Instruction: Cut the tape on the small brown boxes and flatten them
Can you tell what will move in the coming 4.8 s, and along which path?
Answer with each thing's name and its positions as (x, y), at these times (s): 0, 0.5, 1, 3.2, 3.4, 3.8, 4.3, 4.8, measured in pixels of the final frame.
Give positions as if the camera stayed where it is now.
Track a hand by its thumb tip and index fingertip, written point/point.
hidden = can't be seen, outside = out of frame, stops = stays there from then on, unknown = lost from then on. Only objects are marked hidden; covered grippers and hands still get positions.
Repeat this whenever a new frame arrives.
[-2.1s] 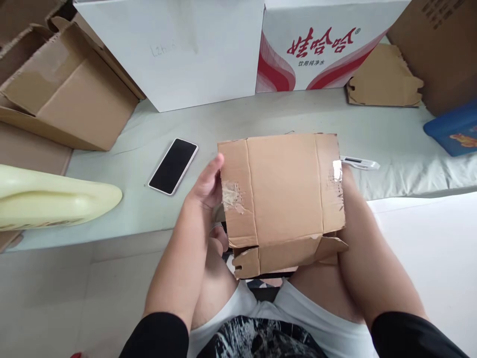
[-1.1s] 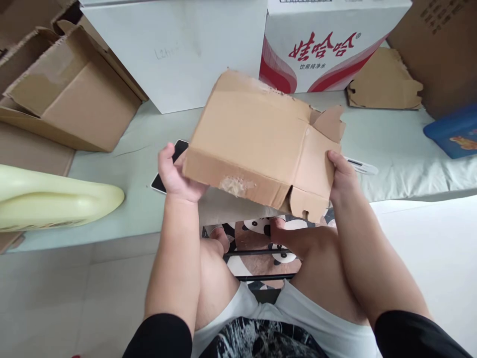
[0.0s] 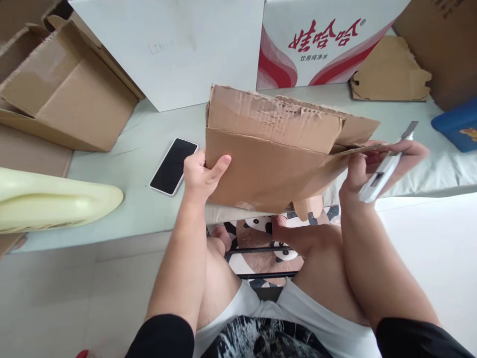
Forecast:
small brown cardboard box: (276, 154) (276, 150) (279, 153) (294, 161) (449, 102) (411, 88) (384, 78) (384, 78)
white utility knife: (386, 169) (387, 172) (393, 174) hidden outside (469, 164) (414, 116) (280, 125)
left hand: (231, 153)/(220, 163) (233, 154)/(219, 167) (232, 155)/(222, 164) (190, 133)/(212, 154) (187, 132)/(211, 151) (212, 143)/(226, 161) (229, 153)/(224, 175) (179, 163)/(166, 185)
right hand: (352, 159)/(387, 152) (342, 167)/(382, 161) (345, 171)/(386, 166) unknown

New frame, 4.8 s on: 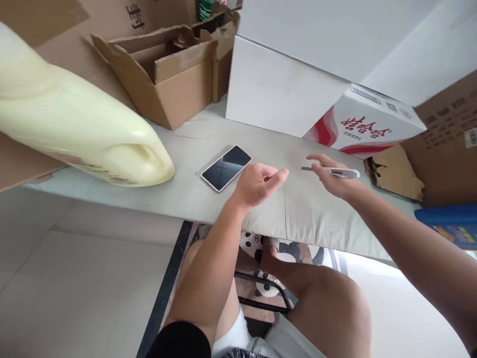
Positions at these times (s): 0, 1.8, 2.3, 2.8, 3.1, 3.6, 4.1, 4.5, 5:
small brown cardboard box: (171, 80) (333, 170) (316, 180) (302, 167) (268, 163) (291, 169) (303, 177) (295, 186) (286, 181)
white utility knife: (337, 172) (392, 218) (432, 243) (434, 237) (446, 250) (394, 238) (394, 223) (388, 226) (359, 210)
left hand: (289, 171)/(258, 182) (265, 158)/(259, 168) (303, 148)/(298, 124) (324, 158)/(295, 150) (279, 135)/(256, 141) (275, 138)/(271, 148) (287, 149)/(269, 160) (284, 157)/(284, 148) (262, 156)/(276, 150)
right hand: (308, 165)/(305, 163) (389, 208)/(373, 215) (435, 241)/(404, 244) (417, 235)/(383, 218) (428, 263)/(399, 261) (354, 230)/(335, 207) (421, 214)/(385, 197) (402, 215)/(350, 203) (372, 195)/(341, 194)

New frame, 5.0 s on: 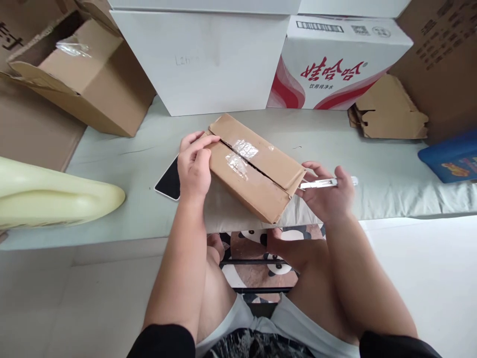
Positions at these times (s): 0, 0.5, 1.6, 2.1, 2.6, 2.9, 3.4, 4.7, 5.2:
small brown cardboard box: (253, 167) (247, 167) (268, 151) (268, 180) (283, 188) (277, 187) stops
white utility knife: (326, 183) (317, 188) (359, 207) (337, 232) (376, 222) (330, 220) (328, 217) (332, 219) (341, 226)
left hand: (204, 152)/(218, 140) (200, 143)/(207, 127) (242, 173)/(247, 191) (232, 152)/(237, 135) (261, 177)/(277, 173) (260, 180)/(275, 179) stops
right hand: (337, 162)/(306, 168) (315, 168)/(283, 181) (380, 189)/(311, 176) (310, 241)/(259, 222) (333, 187)/(318, 180) (292, 197)/(289, 181) (294, 192)/(288, 182) (296, 198)/(288, 189) (298, 202)/(292, 197)

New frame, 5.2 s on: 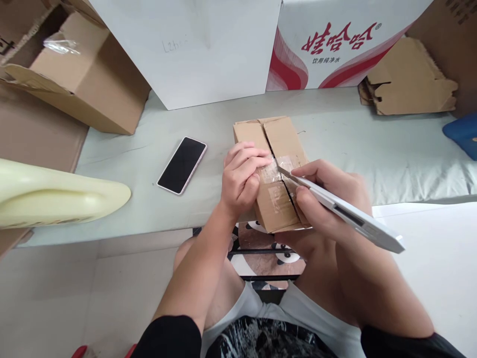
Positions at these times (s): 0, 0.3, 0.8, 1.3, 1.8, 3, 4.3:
small brown cardboard box: (273, 174) (273, 174) (274, 174) (273, 169) (274, 167) (282, 163) (248, 124)
white utility knife: (344, 212) (344, 210) (353, 219) (356, 212) (361, 217) (376, 183) (313, 175)
left hand: (256, 171)/(272, 167) (256, 171)/(272, 167) (256, 170)/(273, 166) (256, 164)/(272, 161) (261, 164)/(272, 154) (283, 184)/(271, 152) (239, 170)/(232, 134)
right hand: (298, 189)/(292, 184) (297, 190)/(290, 184) (299, 194)/(296, 195) (303, 192)/(298, 192) (302, 196)/(300, 197) (347, 152)/(341, 145) (289, 165)/(301, 166)

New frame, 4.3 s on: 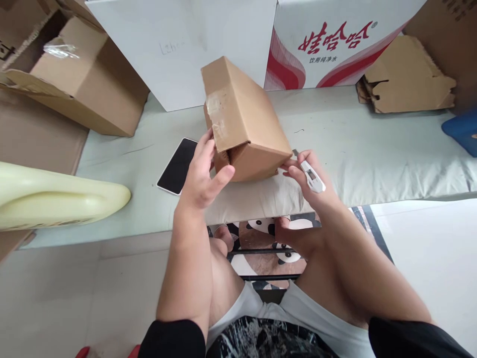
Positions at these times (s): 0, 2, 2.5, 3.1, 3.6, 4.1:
small brown cardboard box: (244, 124) (277, 144) (250, 161) (250, 177) (238, 135) (447, 87)
white utility knife: (310, 174) (381, 162) (353, 162) (329, 169) (343, 168) outside
left hand: (236, 170)/(229, 134) (226, 155)/(218, 147) (200, 145)/(198, 148) (183, 135)/(203, 144) (177, 141)/(176, 141) (174, 149)/(183, 143)
right hand: (287, 165)/(298, 166) (346, 143)/(363, 146) (321, 153)/(340, 148) (295, 169)/(314, 160) (308, 157)/(304, 158) outside

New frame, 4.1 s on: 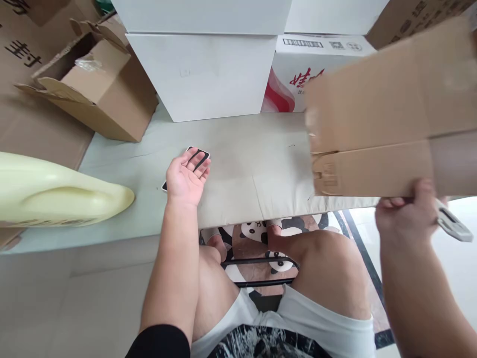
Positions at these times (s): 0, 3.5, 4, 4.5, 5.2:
small brown cardboard box: (395, 119) (364, 113) stops
small brown cardboard box: (104, 87) (258, 170) (268, 144) (261, 153) (264, 155)
white utility knife: (451, 223) (357, 209) (333, 169) (339, 173) (329, 174)
left hand: (188, 154)/(194, 150) (211, 132)/(213, 141) (221, 144)/(213, 139) (230, 141)/(215, 128) (235, 147)/(234, 135)
right hand: (422, 174)/(437, 190) (322, 193)/(334, 201) (297, 166)/(324, 164) (303, 171)/(327, 161) (301, 169)/(320, 163)

